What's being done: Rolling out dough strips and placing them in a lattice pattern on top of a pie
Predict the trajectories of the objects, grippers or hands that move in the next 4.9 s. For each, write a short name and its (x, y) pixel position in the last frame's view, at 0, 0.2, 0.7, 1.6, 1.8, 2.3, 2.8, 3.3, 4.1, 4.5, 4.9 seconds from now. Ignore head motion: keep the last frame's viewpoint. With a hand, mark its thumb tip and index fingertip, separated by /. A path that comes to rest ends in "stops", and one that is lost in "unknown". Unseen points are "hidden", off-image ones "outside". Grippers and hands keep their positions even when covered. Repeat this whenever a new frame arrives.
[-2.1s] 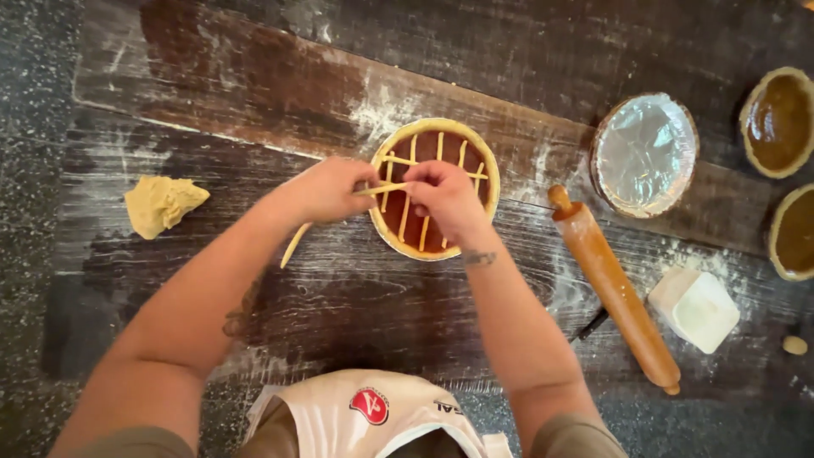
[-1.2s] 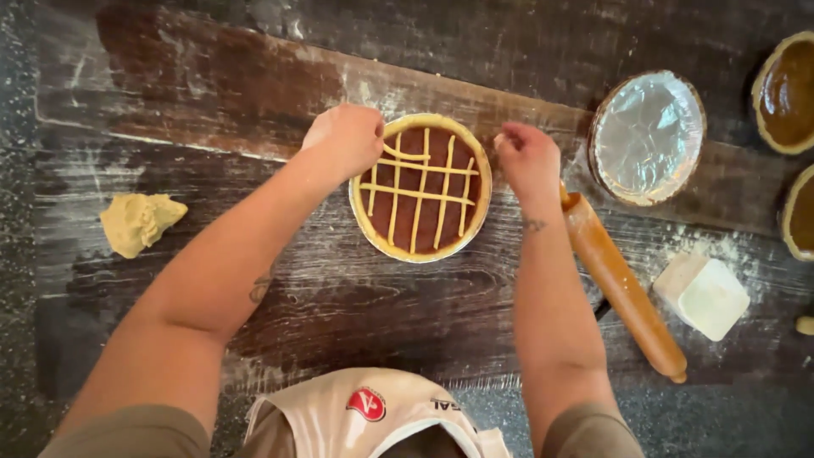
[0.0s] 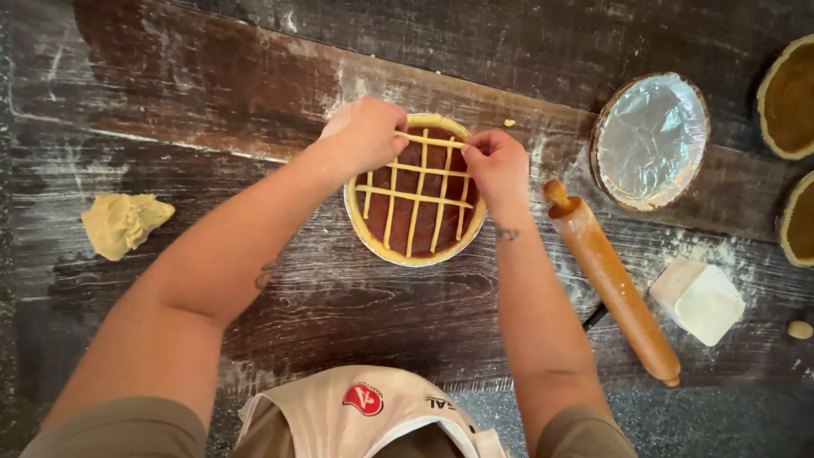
thin dough strip: (424, 140) (422, 140) (397, 136) (225, 218) (207, 272) (205, 347) (329, 372) (333, 339) (344, 298) (380, 313) (412, 236)
left hand: (402, 143)/(399, 144) (399, 142)/(395, 142) (386, 140)/(384, 136) (231, 226)/(238, 201) (213, 275)/(219, 253) (217, 346)/(220, 327) (294, 366)/(282, 339) (352, 354)/(328, 301) (356, 317)/(350, 274) (358, 326)/(365, 320) (372, 232)/(373, 226)
right hand: (467, 148)/(468, 143) (459, 150)/(464, 145) (406, 141)/(407, 139) (473, 120)/(472, 117) (302, 227)/(300, 213) (152, 243)/(138, 196) (369, 364)/(368, 342) (343, 334)/(344, 301) (354, 314)/(356, 288) (415, 315)/(408, 301) (458, 248)/(455, 239)

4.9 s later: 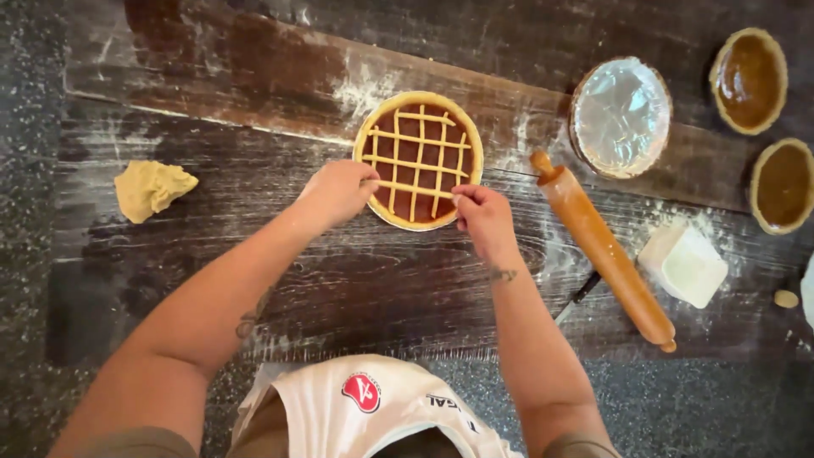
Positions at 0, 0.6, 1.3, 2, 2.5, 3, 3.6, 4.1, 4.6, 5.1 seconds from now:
lump of yellow dough: (153, 188) (153, 188) (153, 188) (175, 177) (249, 245) (307, 246) (169, 246) stops
thin dough strip: (415, 190) (411, 184) (435, 186) (417, 189) stops
left hand: (379, 187)/(379, 185) (370, 182)/(369, 181) (363, 180)/(360, 182) (186, 177)/(155, 162) (230, 268)/(206, 233) (196, 278)/(152, 229) (224, 311)/(216, 355) (131, 159)/(104, 114) (137, 177)/(147, 149) (345, 310)/(326, 265)
right hand: (457, 197)/(453, 191) (461, 190)/(461, 187) (367, 179)/(368, 176) (309, 211)/(314, 205) (200, 206)/(215, 238) (292, 245)/(256, 259) outside/(147, 390) (394, 272)/(387, 279) (397, 271)/(390, 275) (400, 272)/(391, 273)

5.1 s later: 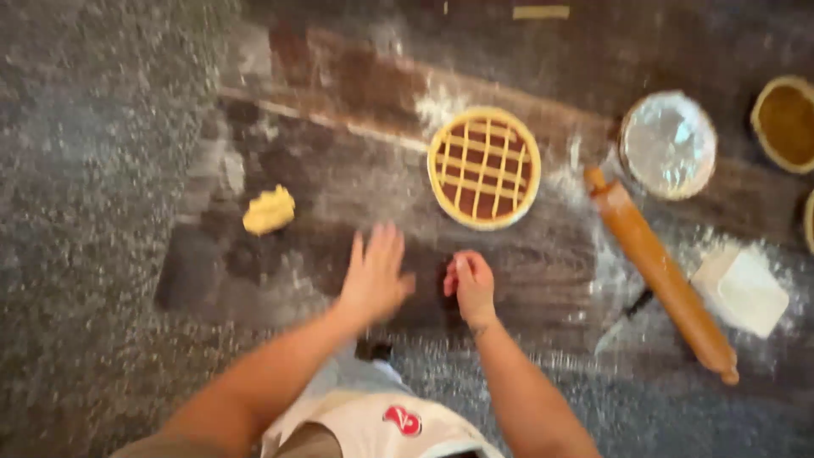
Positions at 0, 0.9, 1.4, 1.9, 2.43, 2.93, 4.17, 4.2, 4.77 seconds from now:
long thin dough strip: hidden (397, 214) (399, 221) (413, 205) (394, 296) (397, 250) (404, 285) (404, 281) (393, 302)
left hand: (413, 285)/(400, 243) (410, 220)/(384, 186) (436, 277)/(432, 234) (436, 220)/(409, 175) (415, 363)/(408, 311) (402, 273)/(402, 227) (402, 338)/(391, 287) (402, 322)/(389, 273) (418, 368)/(412, 312)
right hand: (462, 261)/(453, 263) (467, 270)/(457, 268) (466, 270)/(457, 268) (465, 270)/(458, 268) (458, 276)/(450, 275) (384, 282)/(406, 240) (399, 329)/(429, 287) (406, 316)/(436, 276) (394, 356)/(417, 310)

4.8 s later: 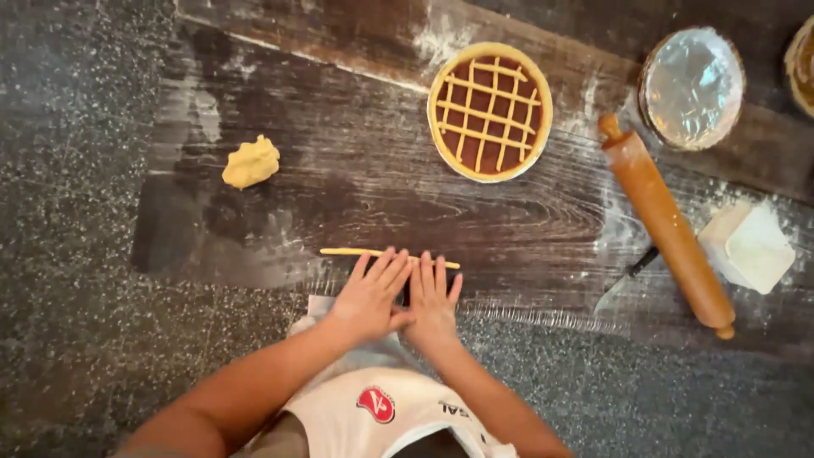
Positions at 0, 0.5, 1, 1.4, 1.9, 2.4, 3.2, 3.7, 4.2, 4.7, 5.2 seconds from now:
long thin dough strip: (389, 256) (395, 243) (388, 268) (384, 271) (384, 269) (398, 226) (383, 238) (465, 218) (466, 139) (463, 141) (446, 135)
left hand: (416, 322)/(409, 266) (417, 279)/(405, 232) (409, 339)/(401, 279) (377, 335)/(372, 278) (356, 319)/(343, 267) (370, 212)/(352, 162) (383, 306)/(387, 258) (441, 237)/(446, 233) (453, 149)/(449, 147) stops
right hand: (391, 310)/(414, 264) (400, 277)/(429, 236) (384, 319)/(406, 274) (404, 319)/(430, 278) (429, 310)/(462, 276) (461, 232)/(498, 207) (417, 288)/(424, 253) (507, 222)/(504, 215) (523, 158)/(520, 153) (507, 162)/(514, 159) (450, 146)/(451, 144)

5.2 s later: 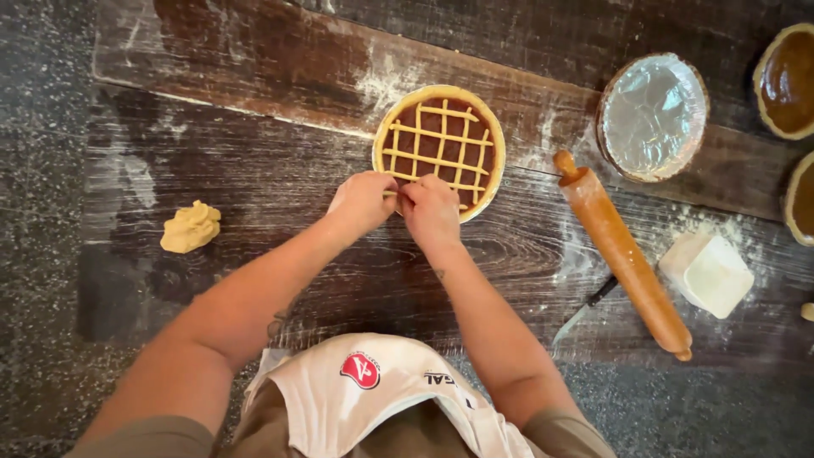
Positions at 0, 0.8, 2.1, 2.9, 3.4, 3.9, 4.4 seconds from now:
long thin dough strip: (392, 193) (314, 231) stops
left hand: (398, 198)/(396, 193) (412, 201)/(407, 202) (401, 206)/(406, 197) (382, 216)/(382, 200) (362, 204)/(363, 191) (424, 119)/(444, 88) (479, 123)/(480, 108)
right hand: (400, 196)/(402, 195) (454, 210)/(456, 209) (415, 231)/(430, 201) (402, 177)/(445, 130) (388, 167)/(425, 114) (444, 355)/(436, 336) (432, 399)/(421, 389)

